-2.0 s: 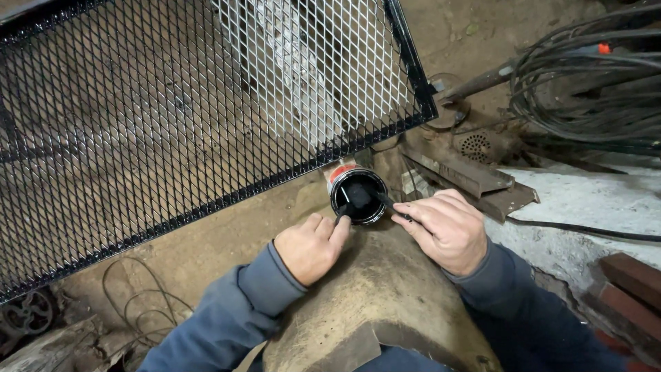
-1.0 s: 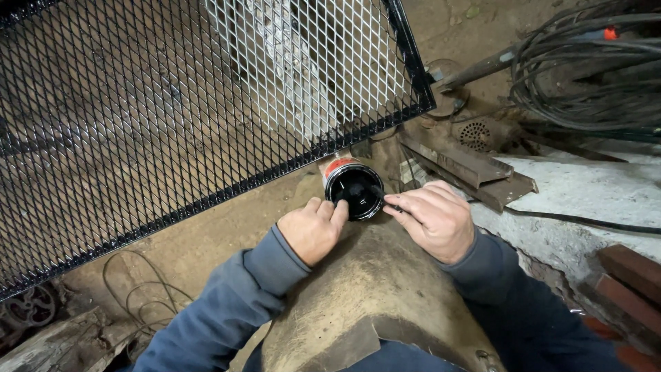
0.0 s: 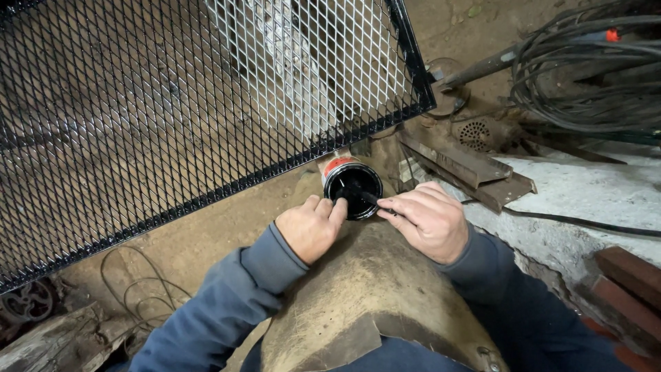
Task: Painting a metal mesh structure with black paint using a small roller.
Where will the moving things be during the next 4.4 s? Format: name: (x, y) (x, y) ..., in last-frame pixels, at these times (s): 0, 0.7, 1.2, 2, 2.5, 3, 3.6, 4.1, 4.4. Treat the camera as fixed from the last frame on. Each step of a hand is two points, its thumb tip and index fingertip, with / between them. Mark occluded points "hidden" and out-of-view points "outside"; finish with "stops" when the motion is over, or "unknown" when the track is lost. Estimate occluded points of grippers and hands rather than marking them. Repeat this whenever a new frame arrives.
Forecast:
small paint roller: (343, 189) (346, 190) (346, 188) (344, 188) (345, 187) (341, 191) (328, 205) (265, 135) (257, 117)
thin black paintbrush: (374, 200) (384, 203) (382, 204) (386, 203) (383, 201) (396, 200) (401, 196) (360, 211) (357, 214)
left hand: (331, 222)/(338, 198) (331, 222)/(340, 198) (333, 221)/(341, 197) (331, 221)/(339, 197) (332, 219)/(340, 195) (320, 229)/(332, 203) (295, 259)/(305, 232) (268, 186)/(262, 159) (273, 171)/(260, 146)
right hand: (382, 215)/(385, 203) (389, 211)/(391, 199) (389, 217)/(392, 206) (392, 215)/(395, 205) (392, 215)/(394, 204) (402, 215)/(408, 204) (416, 201)/(418, 191) (367, 216)/(362, 201) (355, 229)/(352, 194)

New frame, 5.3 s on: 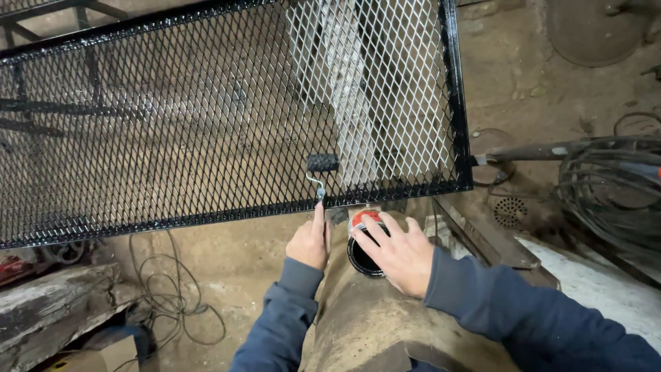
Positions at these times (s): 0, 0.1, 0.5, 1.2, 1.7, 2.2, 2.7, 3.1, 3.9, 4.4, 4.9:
small paint roller: (320, 174) (321, 171) (323, 163) (314, 149) (263, 39) (273, 59) (313, 175) (320, 124) (320, 71) (327, 121) (312, 96)
open can of black paint: (371, 245) (371, 245) (378, 250) (399, 245) (417, 241) (421, 242) (424, 233) (425, 239) (455, 236) (475, 231) (475, 228)
thin black paintbrush: (402, 258) (401, 260) (395, 269) (419, 267) (442, 266) (448, 264) (448, 257) (449, 263) (480, 263) (498, 258) (500, 254)
left hand: (328, 220)/(319, 199) (328, 219)/(319, 198) (331, 209)/(322, 187) (324, 195)/(312, 171) (283, 93)/(268, 69) (292, 105)/(277, 84) (319, 226)/(310, 199) (312, 174)/(312, 146) (323, 125)/(313, 97) (336, 167)/(323, 142) (322, 151)/(310, 121)
right hand: (391, 265)/(354, 226) (393, 267)/(353, 229) (385, 277)/(376, 228) (398, 281)/(414, 225) (416, 283)/(438, 227) (417, 282)/(444, 230) (417, 273)/(453, 221) (419, 279)/(453, 226) (449, 282)/(485, 225) (462, 274)/(508, 219) (464, 272)/(508, 218)

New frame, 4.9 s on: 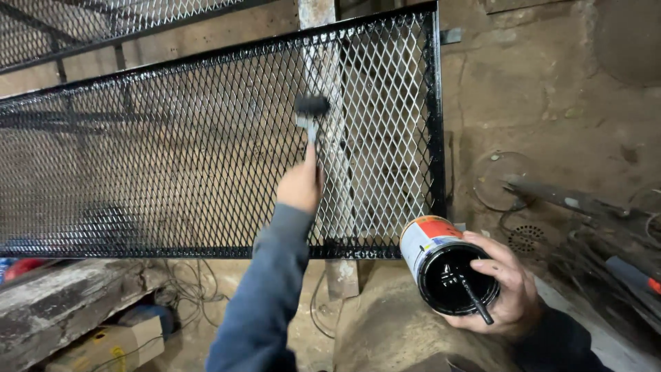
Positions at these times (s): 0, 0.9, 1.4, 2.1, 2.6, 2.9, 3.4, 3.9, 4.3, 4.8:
small paint roller: (310, 117) (323, 185) (298, 129) (300, 178) (288, 207) (279, 216) (345, 185) (304, 201) (379, 188) (377, 186)
open can of black paint: (449, 267) (436, 261) (422, 265) (415, 264) (409, 262) (406, 259) (440, 256) (450, 257) (463, 262) (474, 261)
thin black paintbrush: (472, 297) (458, 290) (446, 294) (440, 292) (432, 293) (424, 294) (452, 295) (455, 296) (465, 301) (475, 299)
left hand: (319, 169)/(307, 141) (327, 238)/(316, 209) (308, 185)/(294, 157) (308, 234)/(297, 207) (300, 253)/(287, 230) (270, 263)/(267, 240) (290, 208)/(317, 189) (252, 220)/(278, 203) (318, 206)/(348, 189) (318, 202)/(349, 188)
right hand: (438, 308)/(479, 261) (425, 301)/(464, 254) (417, 307)/(448, 257) (413, 304)/(439, 257) (403, 302)/(433, 257) (397, 300)/(434, 257) (417, 292)/(484, 265) (421, 288)/(493, 267) (431, 292)/(507, 276) (439, 288)/(520, 275)

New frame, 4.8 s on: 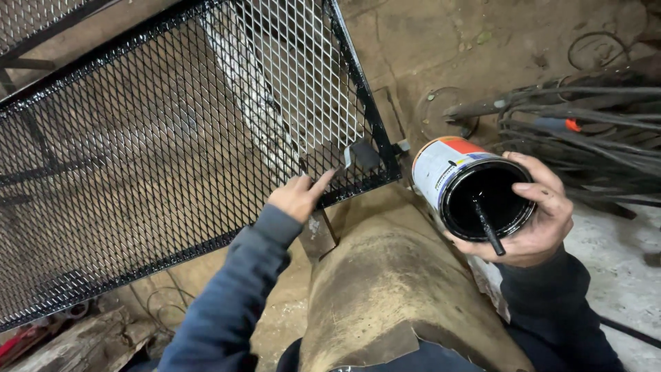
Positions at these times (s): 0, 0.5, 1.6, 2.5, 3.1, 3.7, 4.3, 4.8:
small paint roller: (355, 157) (289, 186) (348, 117) (292, 153) (299, 142) (278, 107) (251, 67) (271, 125)
open can of black paint: (475, 190) (475, 188) (464, 188) (460, 189) (456, 190) (466, 185) (466, 184) (473, 180)
thin black paintbrush: (487, 226) (487, 224) (480, 226) (477, 226) (476, 224) (486, 220) (490, 217) (497, 212)
left hand: (301, 191)/(328, 167) (250, 223)/(265, 200) (294, 152)/(319, 128) (254, 197)/(271, 168) (304, 195)/(291, 165) (303, 157)/(283, 135) (277, 107)/(258, 92) (285, 173)/(266, 147)
right hand: (448, 230)/(525, 185) (448, 228)/(524, 183) (443, 231)/(520, 180) (442, 230)/(511, 180) (444, 232)/(500, 174) (451, 228)/(507, 171) (457, 228)/(508, 165) (462, 222)/(515, 159)

